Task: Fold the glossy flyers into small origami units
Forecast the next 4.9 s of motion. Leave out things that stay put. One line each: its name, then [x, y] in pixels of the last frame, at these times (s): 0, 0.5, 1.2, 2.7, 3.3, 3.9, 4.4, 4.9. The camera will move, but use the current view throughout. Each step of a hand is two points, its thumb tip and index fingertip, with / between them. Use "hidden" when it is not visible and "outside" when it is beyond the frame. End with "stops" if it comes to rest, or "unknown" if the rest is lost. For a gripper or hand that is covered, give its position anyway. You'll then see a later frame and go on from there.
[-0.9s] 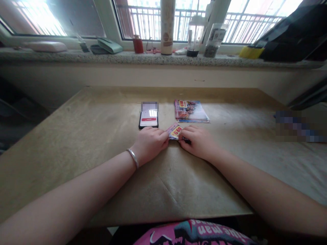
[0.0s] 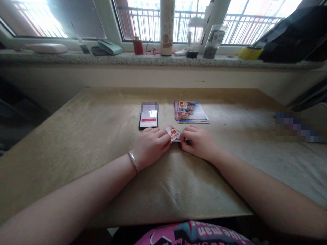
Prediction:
colorful glossy flyer sheet: [174, 135] [175, 135] [175, 136] [175, 135] [179, 135] [182, 135] [178, 138] [178, 137]
left hand: [171, 141]/[168, 141] [169, 140]/[166, 142] [168, 141]/[165, 143] [174, 143]/[171, 143] [165, 139]/[162, 140] [157, 133]/[155, 135] [168, 156]/[176, 145] [167, 151]/[173, 148]
right hand: [184, 141]/[183, 144] [194, 140]/[193, 142] [207, 137]/[207, 138] [180, 144]/[181, 146] [190, 142]/[191, 144] [194, 142]/[194, 144] [187, 142]/[187, 145] [194, 140]/[193, 141]

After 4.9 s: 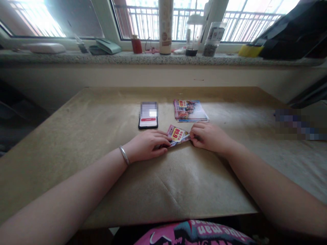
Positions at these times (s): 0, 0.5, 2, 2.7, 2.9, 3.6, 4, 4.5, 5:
colorful glossy flyer sheet: [178, 136] [178, 136] [174, 136] [173, 143] [177, 144] [183, 140] [183, 142] [183, 142] [182, 137]
left hand: [166, 150]/[172, 147] [165, 151]/[172, 147] [165, 145]/[164, 117] [162, 141]/[169, 131] [167, 150]/[178, 133] [169, 151]/[178, 146] [169, 151]/[175, 147] [166, 147]/[170, 147] [165, 144]/[165, 144]
right hand: [194, 139]/[193, 140] [205, 134]/[205, 135] [186, 137]/[183, 127] [179, 141]/[179, 131] [178, 145]/[180, 133] [197, 127]/[194, 119] [193, 136]/[185, 134] [195, 140]/[186, 142] [204, 138]/[192, 141]

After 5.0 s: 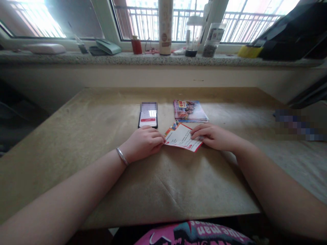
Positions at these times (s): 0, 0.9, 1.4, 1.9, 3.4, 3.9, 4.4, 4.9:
colorful glossy flyer sheet: [181, 137] [180, 132] [177, 134] stops
left hand: [164, 144]/[164, 144] [162, 140]/[167, 130] [161, 139]/[171, 135] [165, 141]/[170, 138] [169, 149]/[177, 142] [162, 144]/[168, 144] [159, 144]/[167, 144] [148, 143]/[153, 146]
right hand: [203, 138]/[191, 141] [190, 133]/[193, 137] [188, 135]/[181, 130] [185, 135]/[177, 129] [185, 134]/[179, 127] [184, 139]/[172, 140] [188, 141]/[177, 144] [200, 144]/[194, 147]

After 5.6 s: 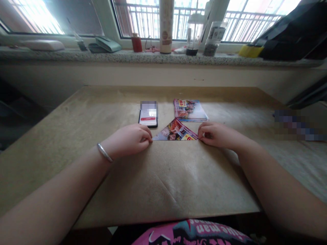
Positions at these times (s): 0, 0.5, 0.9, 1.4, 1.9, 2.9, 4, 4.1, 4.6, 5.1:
left hand: [148, 141]/[151, 145] [156, 140]/[157, 132] [154, 136]/[161, 129] [155, 136]/[162, 138] [162, 151]/[170, 143] [167, 161]/[173, 143] [165, 142]/[164, 144] [165, 142]/[162, 145] [163, 141]/[160, 144] [162, 139]/[158, 142]
right hand: [203, 139]/[200, 141] [198, 137]/[194, 133] [197, 134]/[194, 134] [195, 141]/[193, 143] [194, 143]/[188, 144] [189, 141]/[186, 144] [187, 143]/[181, 146] [186, 143]/[179, 144] [185, 143]/[180, 146] [184, 142]/[178, 143]

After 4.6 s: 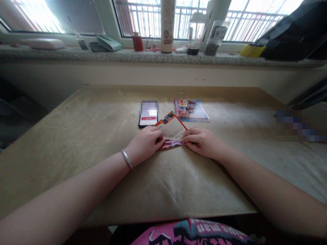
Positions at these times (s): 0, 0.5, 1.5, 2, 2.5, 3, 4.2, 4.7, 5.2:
left hand: [164, 140]/[161, 143] [163, 139]/[159, 142] [167, 143]/[167, 140] [167, 142]/[167, 140] [167, 142]/[167, 139] [168, 146]/[171, 137] [173, 153]/[176, 140] stops
right hand: [186, 143]/[181, 145] [185, 142]/[179, 142] [186, 140]/[180, 139] [186, 139]/[180, 138] [186, 140]/[180, 139] [186, 140]/[180, 139] [190, 138]/[186, 138] [188, 140]/[181, 142] [188, 140]/[180, 143]

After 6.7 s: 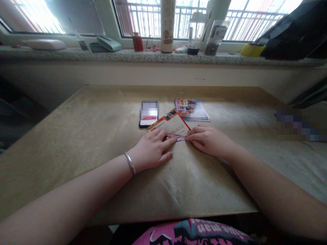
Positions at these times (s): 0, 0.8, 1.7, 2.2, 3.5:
left hand: [173, 155]/[176, 139] [172, 156]/[175, 143] [162, 148]/[170, 145] [157, 146]/[162, 149] [168, 142]/[169, 140]
right hand: [192, 141]/[185, 142] [186, 142]/[176, 144] [186, 141]/[177, 144] [187, 141]/[177, 144] [182, 140]/[180, 142]

